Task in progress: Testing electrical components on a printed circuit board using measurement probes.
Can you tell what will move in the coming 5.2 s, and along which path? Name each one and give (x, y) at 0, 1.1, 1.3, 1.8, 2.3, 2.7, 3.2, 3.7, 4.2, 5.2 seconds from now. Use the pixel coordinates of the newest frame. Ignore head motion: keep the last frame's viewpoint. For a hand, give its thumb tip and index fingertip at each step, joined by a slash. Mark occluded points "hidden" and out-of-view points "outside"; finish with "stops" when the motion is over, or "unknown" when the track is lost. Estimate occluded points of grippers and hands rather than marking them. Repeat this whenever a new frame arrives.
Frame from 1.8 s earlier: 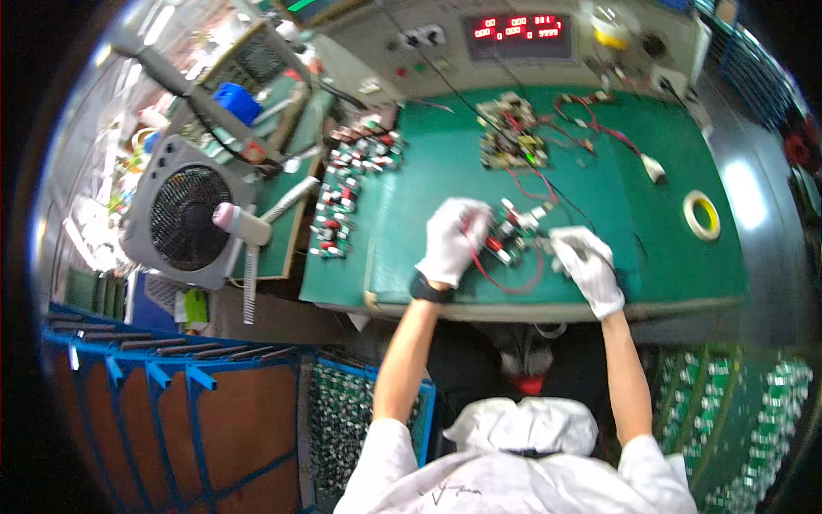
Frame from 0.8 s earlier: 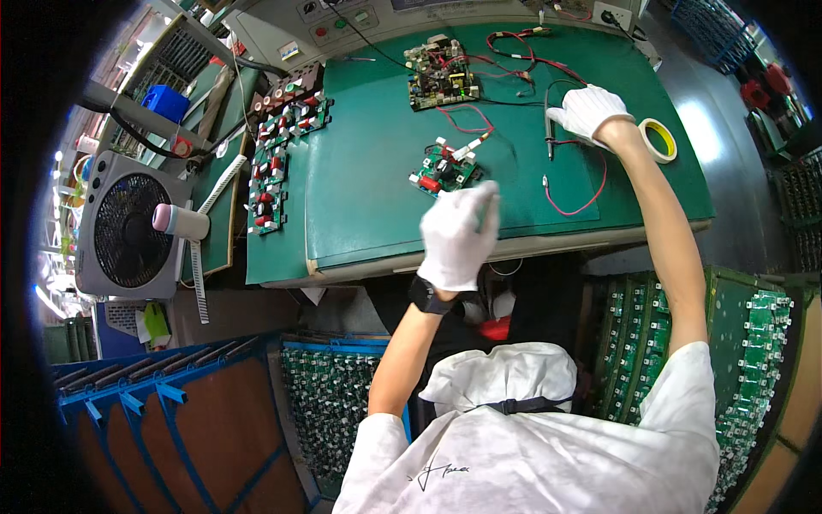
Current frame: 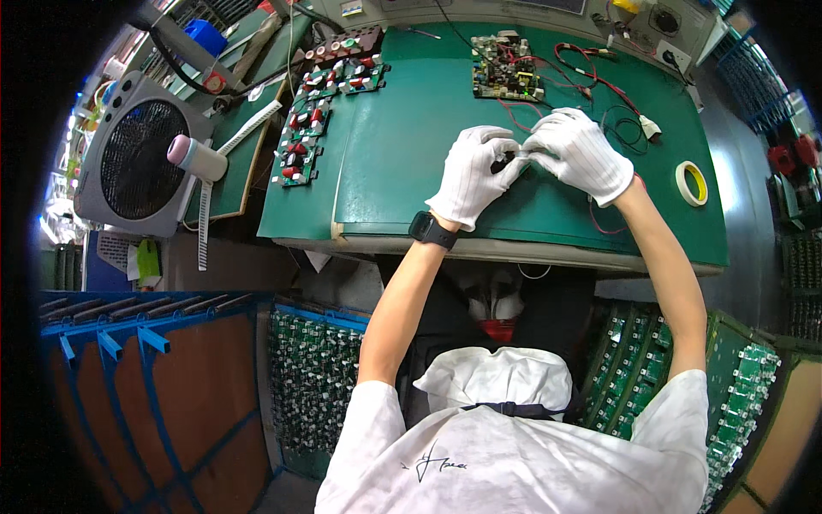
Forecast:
small green circuit board with red capacitors: (509, 157) (502, 164) (505, 160) (358, 120) (345, 109) (343, 108) (352, 112) stops
red wire with white plug: (524, 131) (545, 167) stops
left hand: (521, 162)/(513, 149) (501, 172)/(478, 155) (501, 166)/(479, 156) (366, 116)/(347, 126) (352, 105)/(331, 118) (351, 104)/(329, 118) (399, 99)/(382, 97) (414, 112)/(405, 104) stops
right hand: (533, 157)/(530, 148) (628, 166)/(628, 145) (634, 177)/(634, 160) (643, 174)/(642, 160) (641, 175)/(638, 164) (640, 176)/(638, 166) (639, 174)/(636, 168) (680, 267)/(689, 258) (748, 363)/(763, 362) (739, 365)/(746, 366)

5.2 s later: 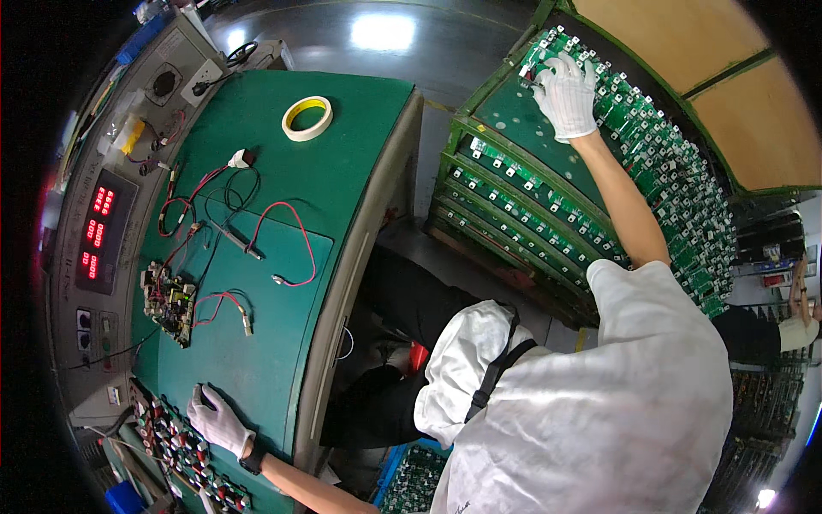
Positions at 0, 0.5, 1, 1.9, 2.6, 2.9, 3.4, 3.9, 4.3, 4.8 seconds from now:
small green circuit board with red capacitors: (545, 64) (348, 156) (230, 350) (239, 377) (240, 366) stops
red wire with white plug: (245, 320) (245, 320) (245, 320) (248, 316) (222, 337) (224, 336) (223, 343) (221, 346) (219, 357) (215, 361)
left hand: (203, 388)/(194, 389) (290, 288)/(298, 255) (221, 354)/(220, 331) (216, 402)/(209, 392) (237, 368)/(224, 361) (234, 367)/(231, 362) (233, 372)/(233, 367) (232, 371)/(234, 367) (234, 370)/(234, 367) (232, 369)/(228, 363)
right hand: (539, 88)/(543, 80) (392, 146)/(378, 145) (285, 327)/(272, 340) (261, 296)/(242, 301) (229, 320)/(216, 325) (229, 316)/(217, 325) (226, 322)/(216, 329) (225, 321)/(214, 330) (224, 329)/(214, 337) (220, 334)/(206, 343)

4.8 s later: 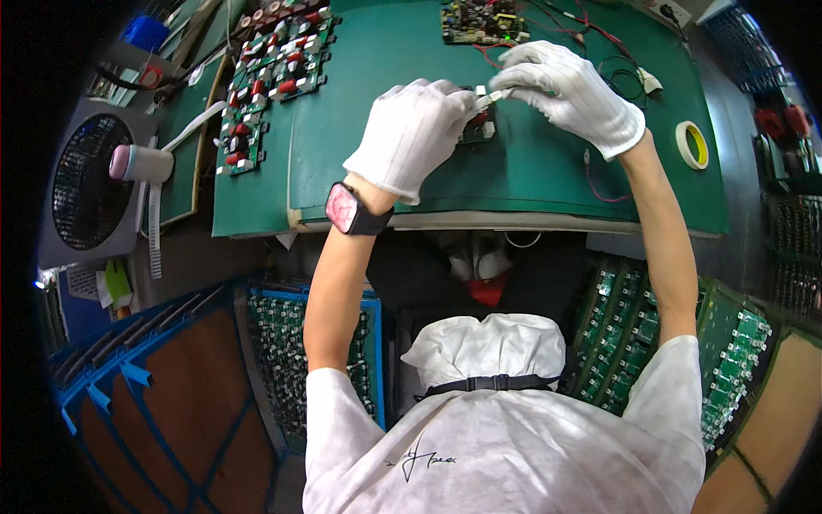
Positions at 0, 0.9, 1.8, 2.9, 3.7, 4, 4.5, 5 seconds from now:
gray test probe with black cable: hidden (596, 105) (541, 155) (509, 160) (505, 172) (504, 173) (506, 175) (499, 171)
red test lead with clip: (608, 199) (627, 191) (464, 187) (436, 190) (445, 196) (441, 193) (442, 196) (420, 182)
left hand: (460, 112)/(463, 103) (569, 187)/(576, 180) (422, 75)/(413, 58) (452, 91)/(448, 80) (454, 96)/(453, 92) (455, 97)/(451, 91) (453, 95)/(450, 92) (452, 91)/(447, 86)
right hand: (513, 94)/(498, 75) (592, 80)/(594, 96) (556, 158)/(558, 146) (501, 170)/(507, 155) (499, 171)/(498, 154) stops

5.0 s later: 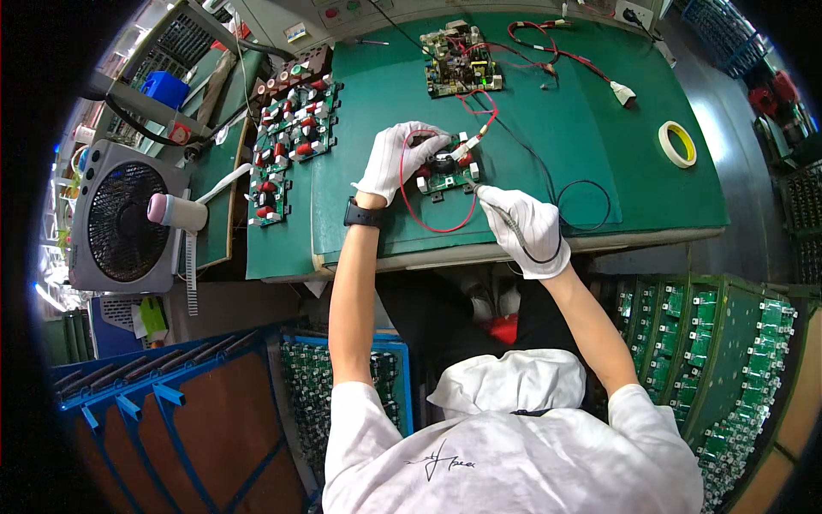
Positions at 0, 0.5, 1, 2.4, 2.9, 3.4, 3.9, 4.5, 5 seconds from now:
gray test probe with black cable: (493, 207) (496, 209) (497, 214) (472, 210) (475, 213) (488, 204) (579, 114) (556, 123) (566, 121)
red test lead with clip: (421, 224) (432, 231) (437, 231) (411, 233) (417, 235) (421, 237) (577, 207) (536, 220) (541, 220)
left hand: (444, 140)/(441, 136) (445, 144)/(443, 142) (448, 145)/(445, 142) (445, 141)/(441, 138) (447, 145)/(444, 140) (438, 138)/(434, 135) (502, 231)/(512, 211) (447, 166)/(426, 149) (447, 158)/(435, 134)
right hand: (487, 204)/(487, 192) (489, 207)/(484, 191) (492, 205)/(487, 194) (465, 213)/(458, 196) (465, 211)/(460, 199) (483, 210)/(475, 198) (593, 104)/(573, 106) (579, 106)/(555, 109) (594, 105)/(566, 108)

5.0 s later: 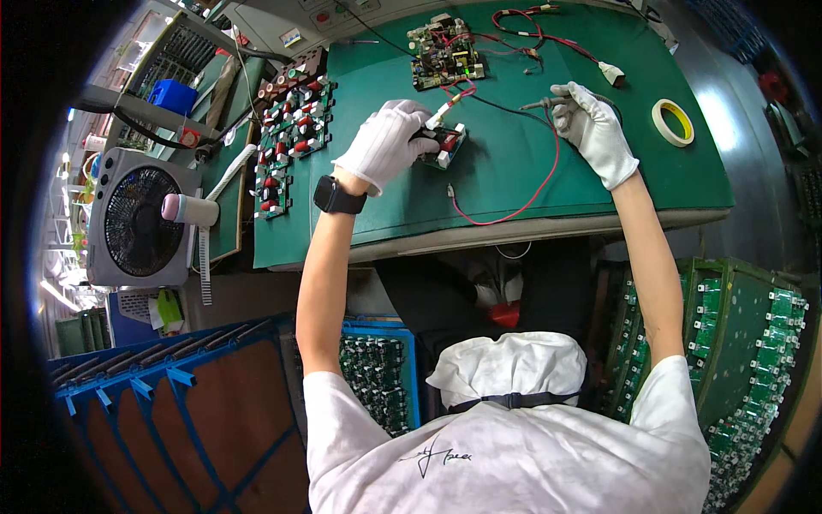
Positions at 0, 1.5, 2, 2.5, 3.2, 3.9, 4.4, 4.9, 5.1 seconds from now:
gray test probe with black cable: (550, 103) (510, 124) (498, 123) (500, 123) (459, 113) (454, 111) (456, 123) stops
red test lead with clip: (529, 203) (512, 216) (455, 186) (453, 193) (437, 190) (434, 194) (453, 195) stops
left hand: (434, 147)/(422, 125) (433, 229)/(440, 214) (391, 148)/(384, 138) (404, 154)/(397, 145) (410, 154)/(404, 144) (411, 155)/(404, 148) (423, 160)/(416, 150) stops
right hand: (577, 85)/(549, 90) (522, 104)/(507, 114) (508, 105)/(496, 116) (512, 107)/(499, 114) (461, 104)/(455, 110) (451, 113)/(442, 117) (463, 120)/(454, 120) stops

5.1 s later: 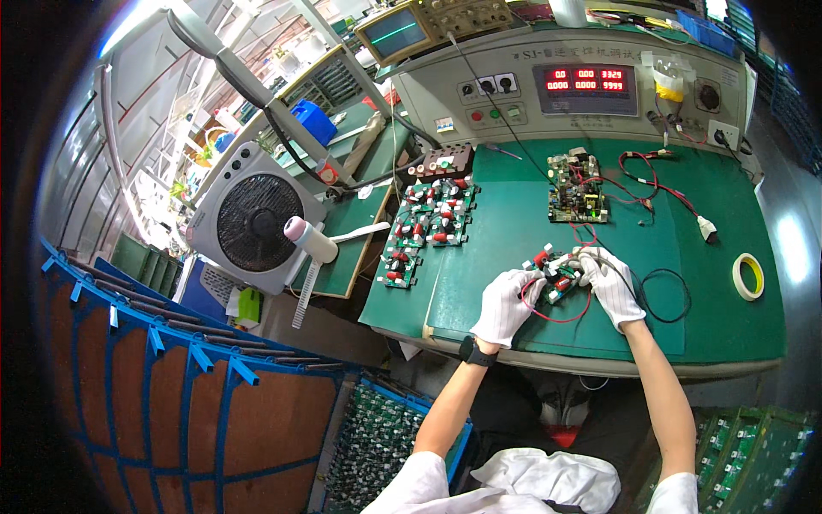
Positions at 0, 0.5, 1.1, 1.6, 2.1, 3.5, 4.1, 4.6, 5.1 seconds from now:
gray test probe with black cable: (573, 258) (574, 256) (574, 258) (575, 259) (575, 255) (573, 257) (592, 258) stops
right hand: (584, 259)/(576, 254) (583, 257)/(575, 253) (583, 258)/(575, 254) (582, 258)/(575, 254) (578, 265)/(573, 251) (576, 268)/(569, 256) (599, 242)/(592, 249) (596, 246)/(591, 253) (597, 247)/(589, 256)

